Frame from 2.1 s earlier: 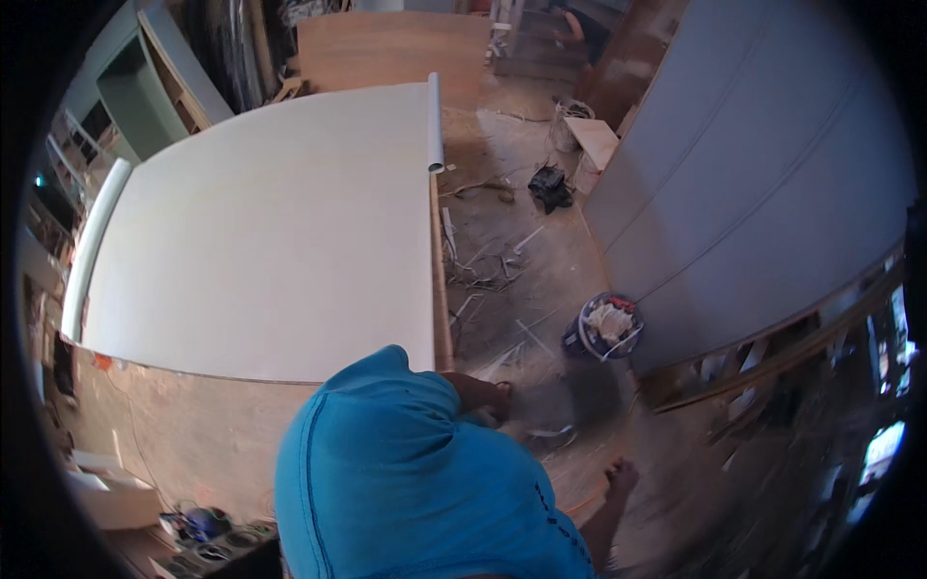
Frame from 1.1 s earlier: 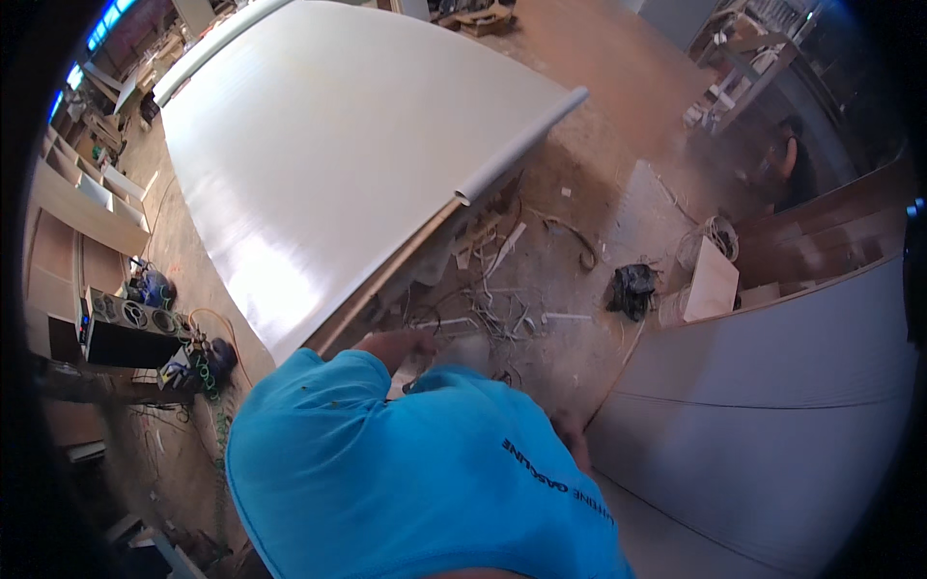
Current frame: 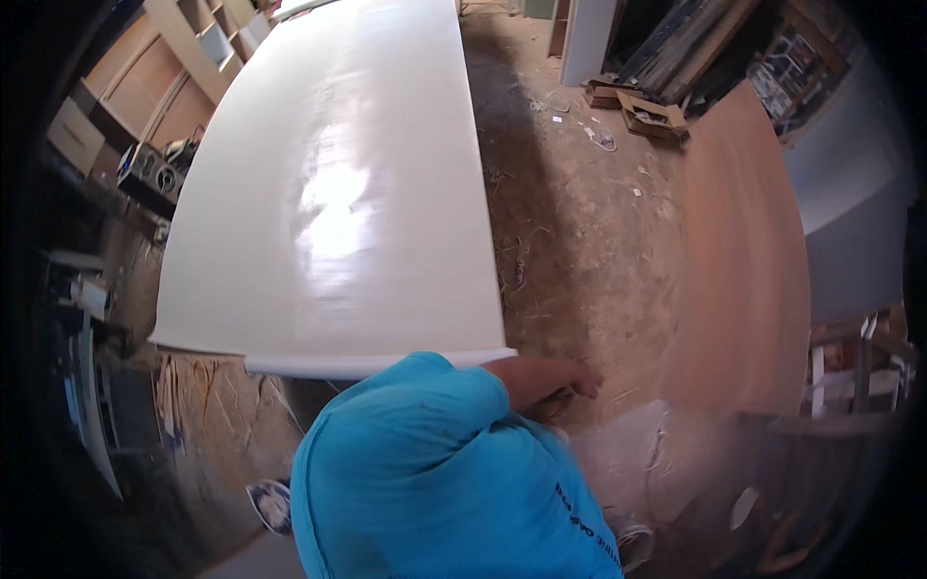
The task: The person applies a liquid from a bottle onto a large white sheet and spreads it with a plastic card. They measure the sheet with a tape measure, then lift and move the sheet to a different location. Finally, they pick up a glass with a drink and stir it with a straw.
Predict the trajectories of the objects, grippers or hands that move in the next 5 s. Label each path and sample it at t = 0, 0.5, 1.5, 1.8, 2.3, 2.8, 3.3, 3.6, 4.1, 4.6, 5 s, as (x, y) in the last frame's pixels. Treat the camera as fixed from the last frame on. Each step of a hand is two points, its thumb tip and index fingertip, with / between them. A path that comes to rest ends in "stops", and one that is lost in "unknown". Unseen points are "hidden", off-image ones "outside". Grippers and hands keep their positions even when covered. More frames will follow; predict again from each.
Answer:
glass mug with orange drink: hidden hidden hidden hidden (858, 242) (858, 242) (859, 261) (864, 255) (844, 187) (815, 137) (802, 122)
black drinking straw: hidden hidden hidden hidden (865, 232) (865, 232) (865, 251) (869, 243) (851, 173) (819, 126) (806, 111)
grey cabinet door with brown inner face: (855, 261) (855, 261) (855, 261) (854, 202) (858, 196) (879, 205) (881, 214) (880, 216) (884, 212) (870, 199) (870, 199)
left hand: (589, 398)/(589, 388) (529, 286)/(526, 284) (680, 157)/(676, 155) (733, 150)/(735, 152) (798, 178)/(803, 184) (853, 274)/(853, 257) (855, 279)/(855, 268) (857, 275)/(859, 269) (836, 203)/(839, 201) (810, 147)/(812, 142) (800, 135)/(802, 125)
right hand: (575, 476)/(578, 476) (698, 335)/(697, 334) (835, 209)/(837, 195) (834, 206)/(837, 194) (829, 208)/(832, 206) (827, 210)/(829, 210) (825, 217)/(827, 213) (825, 220)/(828, 216) (830, 212)/(839, 217) (845, 254)/(850, 272) (842, 247)/(849, 265)

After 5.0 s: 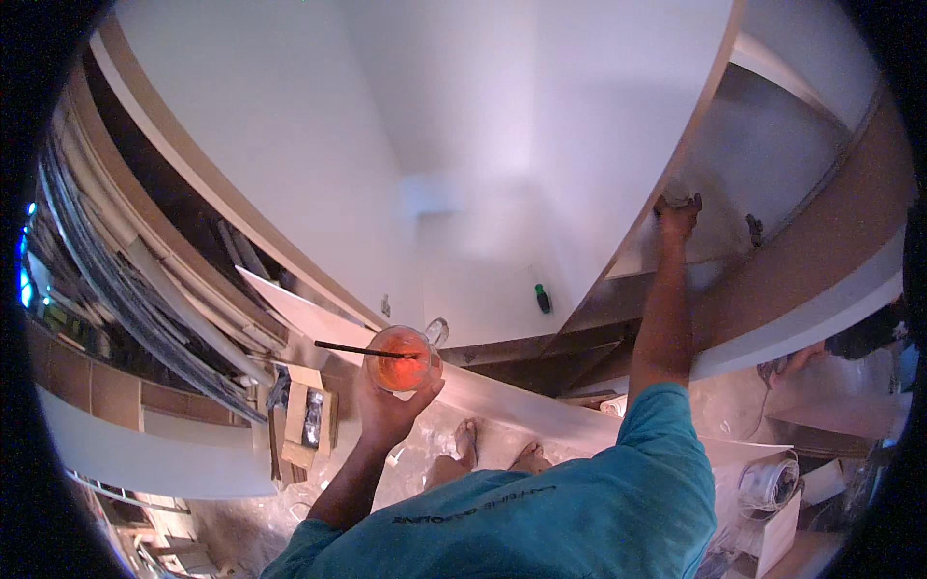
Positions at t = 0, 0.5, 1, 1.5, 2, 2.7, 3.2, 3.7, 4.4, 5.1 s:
glass mug with orange drink: (400, 360) (375, 371) (323, 415) (293, 573) outside outside (161, 573) (133, 536) (129, 540) hidden
small clear glass with dark residue: (676, 197) (685, 204) (597, 351) (393, 526) outside (208, 578) (163, 540) (137, 506) (130, 541) hidden
black drinking straw: (362, 350) (335, 364) (276, 415) outside outside hidden hidden (129, 540) hidden hidden
left hand: (445, 381)/(405, 333) (418, 394)/(380, 351) (375, 433)/(334, 383) (335, 573)/(280, 549) outside outside (166, 570)/(163, 568) (135, 532)/(135, 536) (129, 534)/(133, 545) (131, 536)/(137, 546)
right hand: (665, 196)/(699, 197) (678, 198)/(707, 202) (619, 316)/(659, 282) (413, 499)/(403, 460) outside/(295, 568) outside/(206, 569) (168, 545)/(161, 532) (142, 510)/(137, 499) unknown

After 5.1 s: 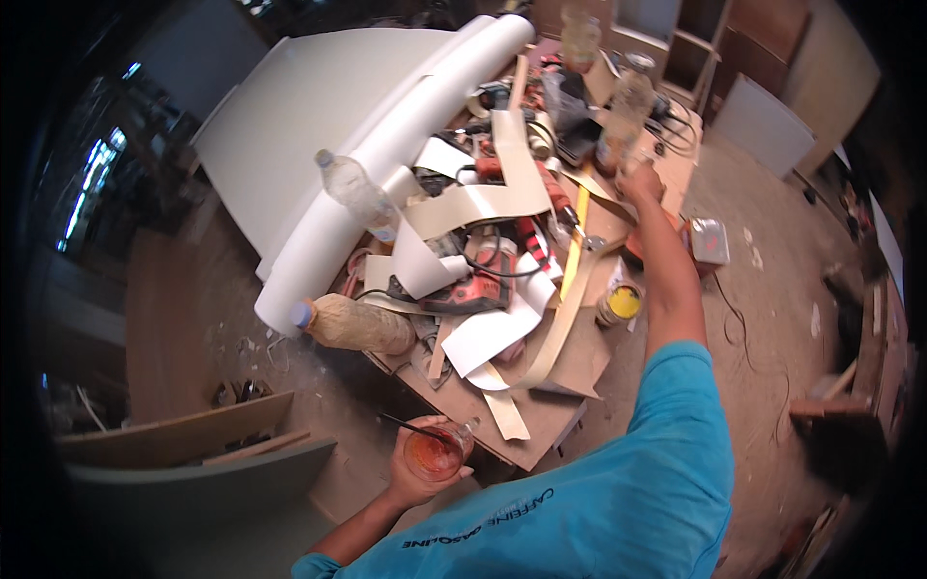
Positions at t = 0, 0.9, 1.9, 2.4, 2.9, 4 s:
glass mug with orange drink: (436, 450) (566, 491) (773, 447) (800, 444) (825, 400) (865, 287)
black drinking straw: (411, 427) (565, 456) (821, 423) (838, 435) (855, 403) hidden
left hand: (469, 473)/(434, 423) (568, 527)/(588, 471) (766, 468)/(785, 420) (791, 462)/(810, 429) (820, 429)/(829, 399) (863, 314)/(866, 289)
right hand: (621, 180)/(649, 166) (695, 481)/(699, 473) (821, 428)/(824, 410) (837, 436)/(835, 433) (851, 415)/(851, 411) (889, 304)/(888, 304)

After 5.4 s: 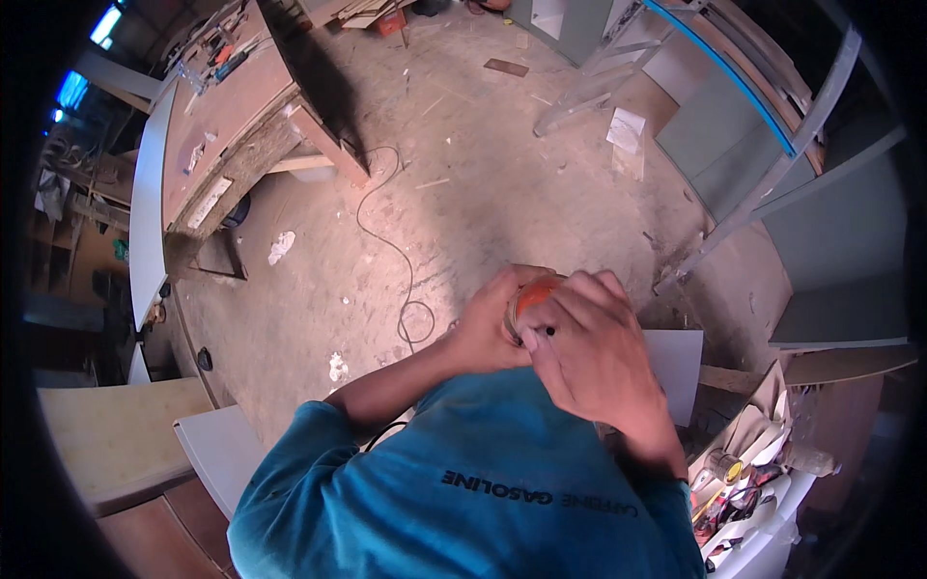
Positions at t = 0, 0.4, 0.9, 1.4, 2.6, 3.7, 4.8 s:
glass mug with orange drink: (532, 307) (574, 317) (560, 304) (513, 269) (477, 283) (636, 383) hidden
black drinking straw: (547, 331) (604, 349) (604, 299) (513, 270) (481, 278) (676, 409) hidden
left hand: (550, 350)/(546, 276) (586, 361)/(586, 289) (572, 346)/(574, 275) (526, 315)/(530, 240) (478, 319)/(502, 252) (614, 419)/(662, 362) (634, 453)/(698, 431)
right hand: (543, 339)/(546, 328) (599, 348)/(601, 342) (591, 317)/(593, 307) (513, 273)/(516, 270) (479, 272)/(486, 269) (678, 407)/(680, 406) (692, 453)/(709, 451)

